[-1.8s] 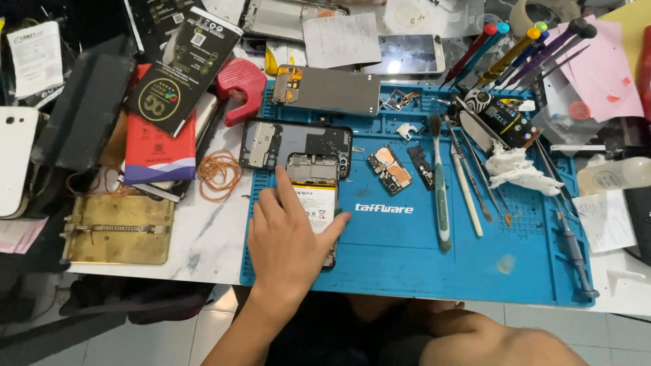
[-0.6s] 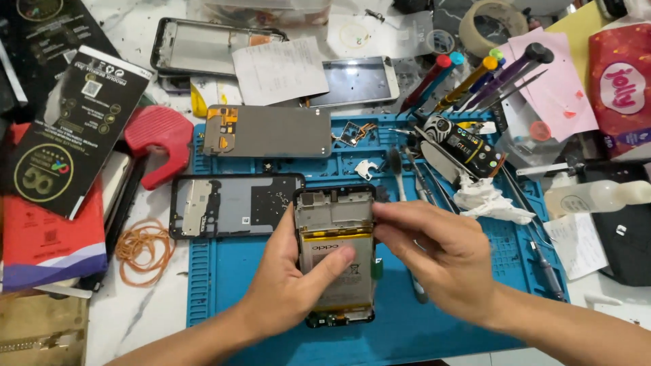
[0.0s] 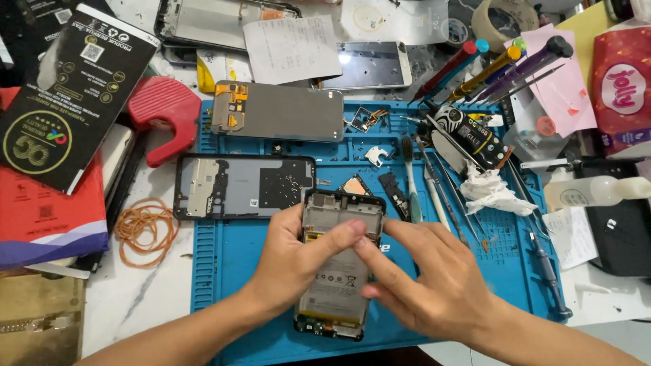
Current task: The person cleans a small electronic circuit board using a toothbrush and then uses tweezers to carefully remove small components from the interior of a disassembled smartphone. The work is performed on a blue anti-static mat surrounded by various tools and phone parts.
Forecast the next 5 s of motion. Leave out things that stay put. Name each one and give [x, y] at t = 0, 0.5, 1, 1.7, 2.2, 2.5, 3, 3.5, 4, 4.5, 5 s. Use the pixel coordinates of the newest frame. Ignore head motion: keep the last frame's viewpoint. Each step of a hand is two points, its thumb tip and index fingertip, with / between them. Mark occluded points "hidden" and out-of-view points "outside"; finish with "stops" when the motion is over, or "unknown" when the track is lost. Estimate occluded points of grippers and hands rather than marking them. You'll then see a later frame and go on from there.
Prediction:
opened phone chassis with battery: [339, 264] [344, 270] [351, 272] [340, 268] [340, 269] [341, 268] [343, 281] [344, 280] [352, 285] [352, 281] [347, 284]
white-handled craft knife: [435, 199] [435, 199] [435, 199] [456, 197] [427, 213] [408, 224] [400, 226] [396, 231] [392, 228] [389, 230] [388, 232]
left hand: [357, 226]/[357, 232] [369, 243]/[372, 238] [376, 248]/[372, 238] [365, 245]/[367, 235] [361, 242]/[368, 224] [363, 241]/[370, 207] [356, 288]/[358, 192] [337, 354]/[346, 184] [355, 363]/[347, 193] [356, 359]/[354, 194] [354, 355]/[361, 198]
right hand: [369, 289]/[360, 242] [378, 312]/[375, 283] [460, 184]/[456, 177] [455, 195]/[442, 170] [400, 227]/[375, 207] [383, 228]/[378, 221] [374, 231]/[366, 226] [365, 236]/[367, 235] [367, 236]/[374, 246] [363, 240]/[372, 244] [371, 246]/[377, 248]

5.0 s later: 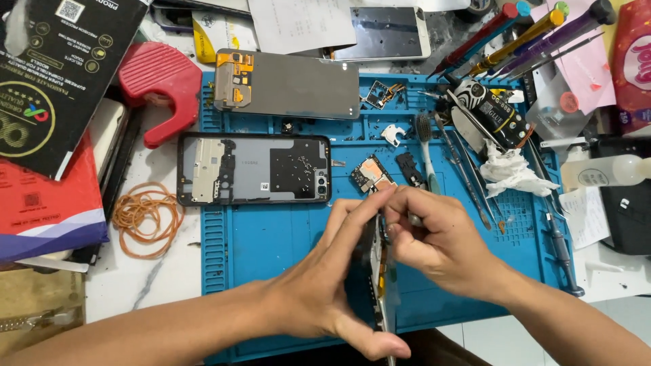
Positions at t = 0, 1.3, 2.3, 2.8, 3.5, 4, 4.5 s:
opened phone chassis with battery: [380, 277] [369, 265] [361, 272] [365, 272] [364, 270] stops
white-handled craft knife: [414, 219] [460, 214] [445, 213] [447, 214] [433, 214] [444, 245] hidden
left hand: [395, 354]/[389, 183] [377, 269]/[401, 187] [374, 263]/[403, 196] [379, 263]/[405, 197] [381, 261]/[405, 200] [394, 250]/[402, 199] [390, 247]/[405, 198]
right hand: [394, 233]/[401, 235] [410, 222]/[408, 216] [401, 230]/[413, 230] [411, 224]/[418, 229] [446, 227]/[413, 213] [419, 236]/[409, 236] [411, 237]/[406, 229]

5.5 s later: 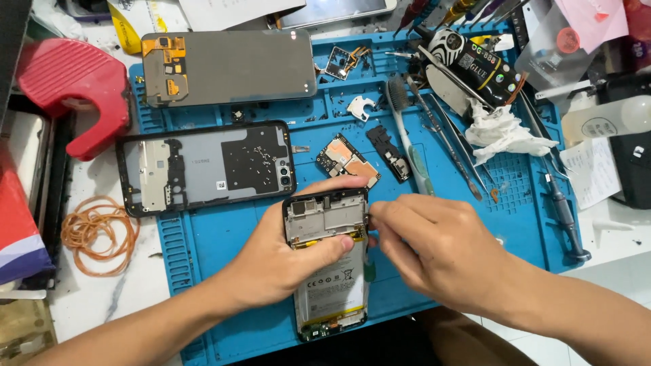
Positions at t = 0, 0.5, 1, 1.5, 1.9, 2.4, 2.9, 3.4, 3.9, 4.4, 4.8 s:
opened phone chassis with battery: [329, 264] [329, 264] [330, 263] [329, 261] [329, 263] [329, 262] [331, 265] [327, 274] [324, 280] [333, 275] [313, 281]
white-handled craft knife: hidden hidden hidden hidden hidden hidden hidden [396, 205] [449, 172] [424, 149] [424, 149]
left hand: [352, 239]/[368, 182] [350, 238]/[367, 183] [351, 237]/[365, 184] [352, 236]/[365, 180] [352, 237]/[365, 181] [352, 238]/[367, 181] [354, 243]/[366, 179] [333, 298]/[331, 166] [327, 359]/[337, 162] [342, 300]/[343, 159] [333, 238]/[366, 230]
right hand: [381, 226]/[374, 218] [378, 228]/[375, 226] [380, 226]/[373, 220] [378, 229]/[372, 221] [377, 229]/[376, 227] [380, 210]/[378, 209] [380, 221]/[376, 221] [370, 215]/[367, 210] [424, 176]/[424, 162] [401, 190]/[403, 182] [383, 243]/[372, 229]

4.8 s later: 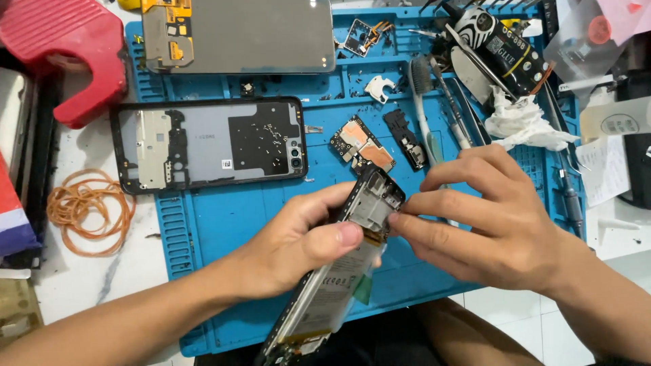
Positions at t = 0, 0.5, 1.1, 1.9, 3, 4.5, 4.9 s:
opened phone chassis with battery: [331, 272] [334, 270] [343, 261] [341, 265] [336, 261] [334, 259] [334, 269]
left hand: [358, 228]/[385, 220] [358, 225]/[389, 220] [361, 224]/[392, 209] [365, 227]/[397, 211] [358, 250]/[392, 178] [361, 220]/[380, 220] [364, 231]/[390, 193]
right hand: [405, 235]/[394, 219] [412, 254]/[445, 236] [482, 163]/[489, 149] [449, 212]/[454, 180] [401, 257]/[403, 224] [391, 222]/[399, 209] [473, 195]/[466, 206]

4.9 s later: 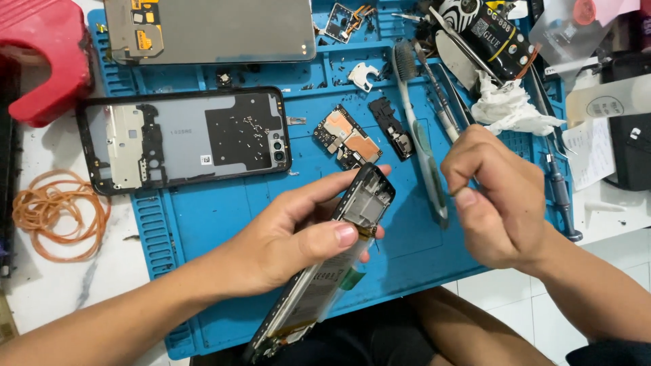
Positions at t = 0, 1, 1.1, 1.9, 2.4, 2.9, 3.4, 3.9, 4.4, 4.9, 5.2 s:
left hand: [353, 227]/[379, 186] [353, 228]/[379, 196] [357, 231]/[384, 200] [366, 242]/[392, 210] [358, 225]/[384, 213] [357, 224]/[387, 203] [363, 232]/[388, 214] [357, 226]/[385, 209] [354, 220]/[381, 201] stops
right hand: [464, 186]/[457, 197] [394, 233]/[385, 216] [383, 234]/[386, 218] [464, 202]/[453, 217] [472, 142]/[484, 142] [429, 212]/[412, 203] [395, 216]/[394, 209] [485, 154]/[480, 166] [526, 136]/[501, 140] [437, 172]/[468, 167] [404, 213]/[398, 207]

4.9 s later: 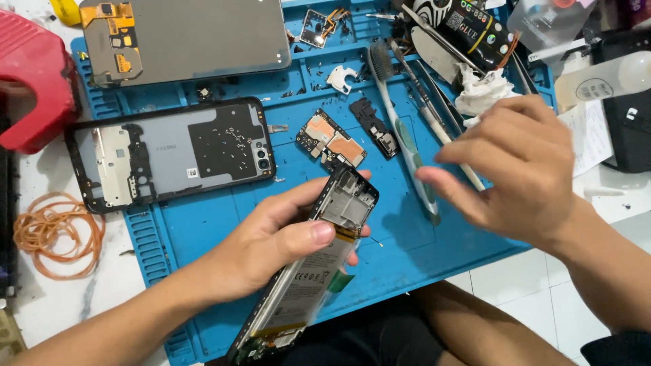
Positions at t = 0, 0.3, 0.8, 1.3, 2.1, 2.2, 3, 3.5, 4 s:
opened phone chassis with battery: [306, 266] [305, 268] [308, 274] [324, 281] [335, 263] [338, 266] [333, 271] [319, 270] [320, 273]
metal tweezers: [442, 101] [442, 101] [442, 101] [442, 101] [442, 101] [442, 101] [556, 73] [466, 200] [460, 209]
left hand: [329, 226]/[363, 207] [329, 226]/[364, 204] [336, 239]/[369, 194] [351, 285]/[373, 191] [350, 291]/[351, 177] [351, 297]/[351, 177] [346, 313]/[350, 182] [336, 325]/[336, 185] [337, 328]/[339, 183]
right hand: [415, 170]/[445, 163] [381, 214]/[374, 209] [376, 190]/[378, 199] [392, 202]/[400, 194] [454, 130]/[459, 121] [446, 125]/[447, 120] [535, 90]/[531, 69] [426, 212]/[437, 195] [421, 216]/[433, 204]

